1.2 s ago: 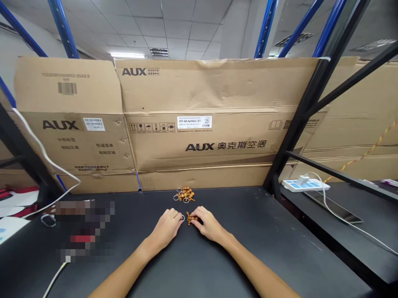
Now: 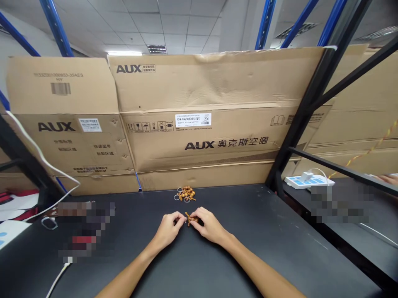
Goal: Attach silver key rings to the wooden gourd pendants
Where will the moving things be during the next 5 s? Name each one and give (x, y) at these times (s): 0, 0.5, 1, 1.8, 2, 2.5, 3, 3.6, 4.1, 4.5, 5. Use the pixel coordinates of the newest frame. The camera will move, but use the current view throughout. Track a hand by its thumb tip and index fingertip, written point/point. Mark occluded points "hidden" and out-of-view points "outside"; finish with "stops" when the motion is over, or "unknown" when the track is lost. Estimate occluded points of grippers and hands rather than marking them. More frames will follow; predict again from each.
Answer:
right hand: (192, 221)/(190, 220) (192, 220)/(191, 220) (191, 220)/(190, 219) (192, 220)/(191, 218) (192, 220)/(191, 219) (192, 221)/(191, 220) (192, 220)/(190, 219) (193, 218)/(192, 217) (191, 221)/(190, 220) (191, 220)/(190, 219) (196, 214)/(195, 210)

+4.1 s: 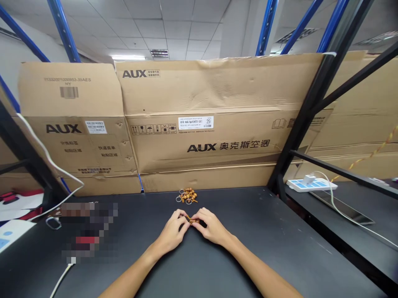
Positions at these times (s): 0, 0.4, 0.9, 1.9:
wooden gourd pendant: (192, 220) (192, 220) (192, 217) (196, 199)
silver key ring: hidden hidden (188, 221) (191, 203)
left hand: (189, 222)/(189, 229) (191, 224)/(189, 232) (188, 224)/(189, 224) (184, 221)/(183, 210)
right hand: (193, 223)/(192, 222) (194, 223)/(192, 221) (198, 216)/(197, 212) (199, 218)/(200, 205)

